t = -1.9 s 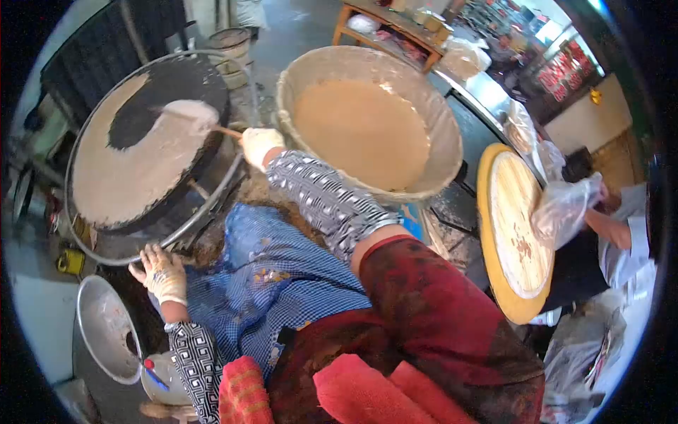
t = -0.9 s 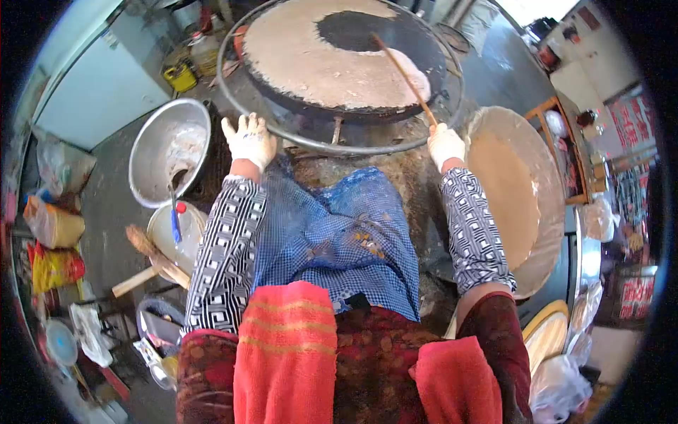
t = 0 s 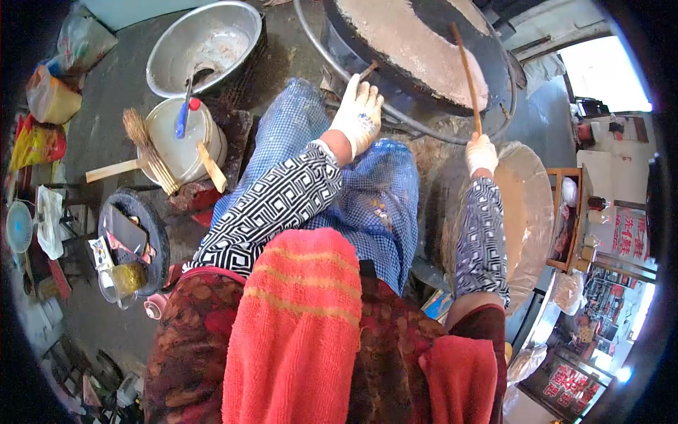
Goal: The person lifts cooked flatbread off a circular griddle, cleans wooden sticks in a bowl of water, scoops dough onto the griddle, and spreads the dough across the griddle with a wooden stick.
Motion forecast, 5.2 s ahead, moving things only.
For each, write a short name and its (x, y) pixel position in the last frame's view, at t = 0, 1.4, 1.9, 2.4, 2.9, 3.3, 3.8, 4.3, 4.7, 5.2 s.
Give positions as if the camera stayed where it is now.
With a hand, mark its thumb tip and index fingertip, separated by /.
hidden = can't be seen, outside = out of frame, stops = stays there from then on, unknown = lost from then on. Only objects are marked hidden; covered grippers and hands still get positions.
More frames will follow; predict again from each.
round griddle with metal ring handle: (413, 48) (415, 58) (408, 46) (408, 47) (413, 34) (412, 40) (410, 43) (404, 33) (413, 39) (418, 46)
thin wooden spreading stick: (469, 83) (440, 77) (465, 75) (466, 82) (446, 70) (465, 79) (453, 70) (470, 79) (452, 67) (464, 81)
left hand: (371, 114)/(378, 95) (366, 117)/(371, 94) (353, 98)/(356, 80) (334, 81)/(334, 61) (374, 114)/(374, 94) (360, 105)/(362, 85) (345, 91)/(346, 71) (370, 112)/(370, 98) (356, 98)/(357, 87) (335, 81)/(333, 63)
right hand: (473, 133)/(479, 139) (456, 135)/(463, 141) (472, 128)/(477, 136) (471, 136)/(476, 146) (461, 130)/(465, 138) (470, 134)/(475, 143) (466, 128)/(471, 139) (473, 131)/(474, 141) (465, 129)/(469, 136) (470, 135)/(472, 146)

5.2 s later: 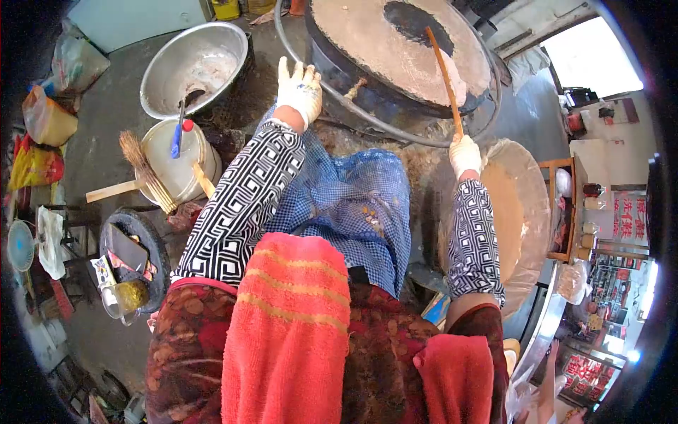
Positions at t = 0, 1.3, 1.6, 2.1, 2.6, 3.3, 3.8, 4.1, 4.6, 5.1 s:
round griddle with metal ring handle: (396, 53) (420, 47) (426, 45) (431, 53) (428, 48) (417, 42) (399, 46) (404, 53) (410, 52) (432, 47)
thin wooden spreading stick: (446, 83) (433, 111) (442, 72) (438, 89) (448, 75) (445, 74) (451, 79) (452, 76) (452, 82) (451, 87)
lump of pale dough: (454, 78) (429, 67) (441, 56) (451, 62) (446, 54) (442, 49) (445, 53) (444, 47) stops
left hand: (319, 95)/(316, 77) (369, 134)/(368, 110) (355, 126)/(360, 102) (335, 118)/(334, 96) (327, 98)/(328, 83) (326, 64)/(324, 62) (357, 131)/(361, 115) (342, 114)/(345, 100) (306, 74)/(305, 60) (376, 139)/(382, 113)
right hand: (456, 136)/(459, 146) (451, 181)/(459, 183) (459, 126)/(460, 136) (456, 139)/(459, 145) (462, 130)/(463, 136) (465, 130)/(470, 136) (464, 125)/(469, 134) (464, 122)/(468, 127) (467, 129)/(472, 138) (459, 128)/(463, 132)

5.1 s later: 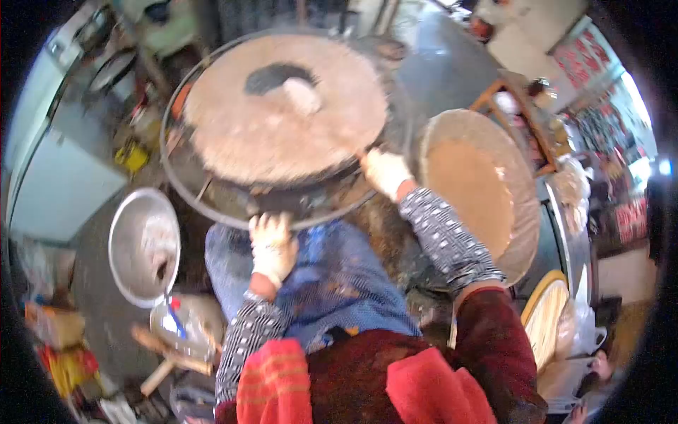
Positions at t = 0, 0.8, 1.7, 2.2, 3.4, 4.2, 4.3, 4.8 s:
round griddle with metal ring handle: (286, 114) (287, 113) (284, 116) (286, 117) (303, 123) (310, 119) stops
thin wooden spreading stick: (334, 129) (345, 115) (346, 112) (355, 120) (389, 143) (341, 139) (339, 142) (350, 161)
lump of pale dough: (302, 95) (316, 86) (322, 87) (339, 93) (352, 96) (316, 93) (313, 95) (312, 103)
left hand: (296, 240)/(286, 217) (197, 201)/(194, 182) (287, 231)/(280, 219) (307, 227)/(297, 216) (234, 214)/(232, 213) (323, 231)/(317, 214) (277, 216)/(270, 208) (226, 208)/(212, 190)
right hand: (365, 163)/(373, 161) (388, 152)/(396, 153) (387, 153)/(394, 153) (395, 157)/(400, 158) (405, 182)/(400, 172) (360, 172)/(355, 166) (355, 174)/(349, 166) (363, 187)/(358, 176)

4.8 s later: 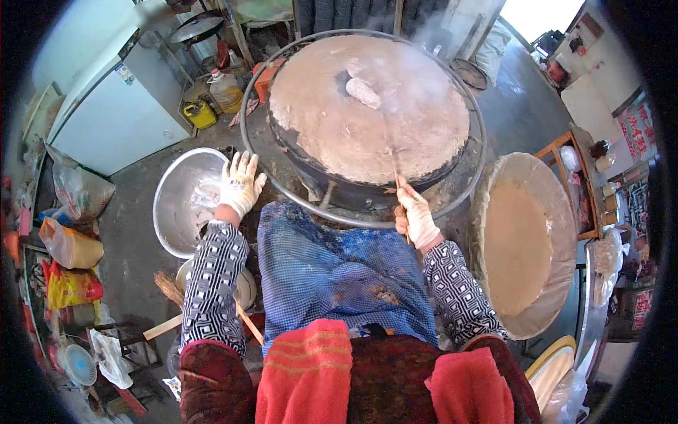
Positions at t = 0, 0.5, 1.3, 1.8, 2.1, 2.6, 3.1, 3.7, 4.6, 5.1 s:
round griddle with metal ring handle: (367, 114) (366, 114) (368, 117) (368, 117) (368, 117) (368, 117) (368, 117) (367, 117) (369, 130) (372, 117)
thin wooden spreading stick: (393, 161) (380, 153) (401, 184) (418, 189) (378, 162) (416, 154) (340, 175) (366, 168) (353, 158) (410, 143)
metal ladle with blue handle: (189, 238) (189, 238) (192, 238) (374, 127) (371, 136) (210, 197) (210, 223) (215, 242) stops
lump of pale dough: (363, 92) (353, 107) (403, 113) (403, 113) (376, 103) (216, 157) (213, 213) hidden hidden hidden
left hand: (262, 176)/(254, 156) (382, 247)/(375, 226) (213, 263)/(193, 251) (367, 176)/(359, 144) (391, 165)/(379, 159) (194, 221)/(207, 224) (216, 231)/(206, 224) (308, 209)/(300, 200) (376, 301)/(380, 291) (314, 225)/(315, 214)
right hand: (400, 190)/(398, 179) (397, 191)/(393, 180) (412, 220)/(405, 210) (413, 233)/(408, 222) (369, 222)/(364, 210) (428, 190)/(424, 180) (362, 205)/(360, 192) (388, 227)/(386, 212) (369, 209)/(366, 198) (419, 172)/(415, 194)

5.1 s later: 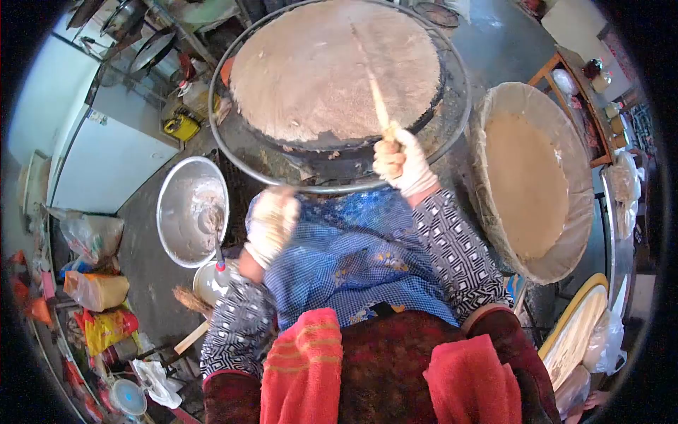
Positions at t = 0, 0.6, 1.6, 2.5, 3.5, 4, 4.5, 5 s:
round griddle with metal ring handle: (337, 78) (333, 80) (333, 85) (332, 82) (339, 96) (336, 86) (335, 95) (325, 91)
thin wooden spreading stick: (376, 93) (304, 130) (316, 120) (303, 127) (328, 148) (427, 73) (423, 30) (428, 104)
left hand: (296, 204)/(294, 192) (367, 210)/(359, 190) (322, 189)/(314, 174) (380, 181)/(375, 167) (339, 194)/(339, 173) (305, 195)/(303, 189) (241, 180)/(242, 174) (273, 185)/(271, 183)
right hand: (394, 121)/(397, 146) (347, 175)/(341, 159) (364, 157)/(356, 138) (339, 165)/(336, 155) (390, 184)/(384, 166) (447, 97)/(439, 83) (447, 57)/(444, 50) (457, 154)/(451, 138)

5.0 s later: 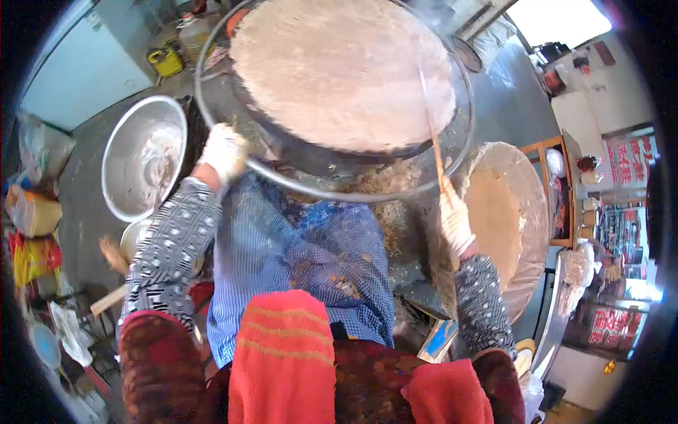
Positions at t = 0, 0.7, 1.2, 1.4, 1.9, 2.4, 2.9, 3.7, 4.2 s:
round griddle with metal ring handle: (341, 79) (302, 90) (302, 90) (302, 90) (349, 77) (392, 84) (355, 70) (352, 74) (396, 93)
thin wooden spreading stick: (434, 136) (176, 336) (169, 324) (169, 324) hidden hidden hidden hidden hidden
curved wooden slat: (187, 306) (187, 306) (199, 306) (178, 314) (359, 153) (442, 179) (403, 152) (282, 136) (312, 157)
left hand: (241, 157)/(239, 155) (313, 283)/(307, 277) (286, 306)/(287, 301) (276, 290)/(278, 285) (210, 152)/(206, 132) (406, 234)/(417, 211) (396, 132)/(402, 100) (242, 155)/(241, 136) (353, 222)/(360, 194)
right hand: (442, 194)/(442, 176) (218, 348)/(224, 333) (164, 299)/(171, 288) (168, 325)/(172, 325) (387, 312)/(382, 271) (426, 278)/(440, 255) (421, 202)/(411, 187) (307, 194)/(305, 173) (341, 243)/(337, 219)

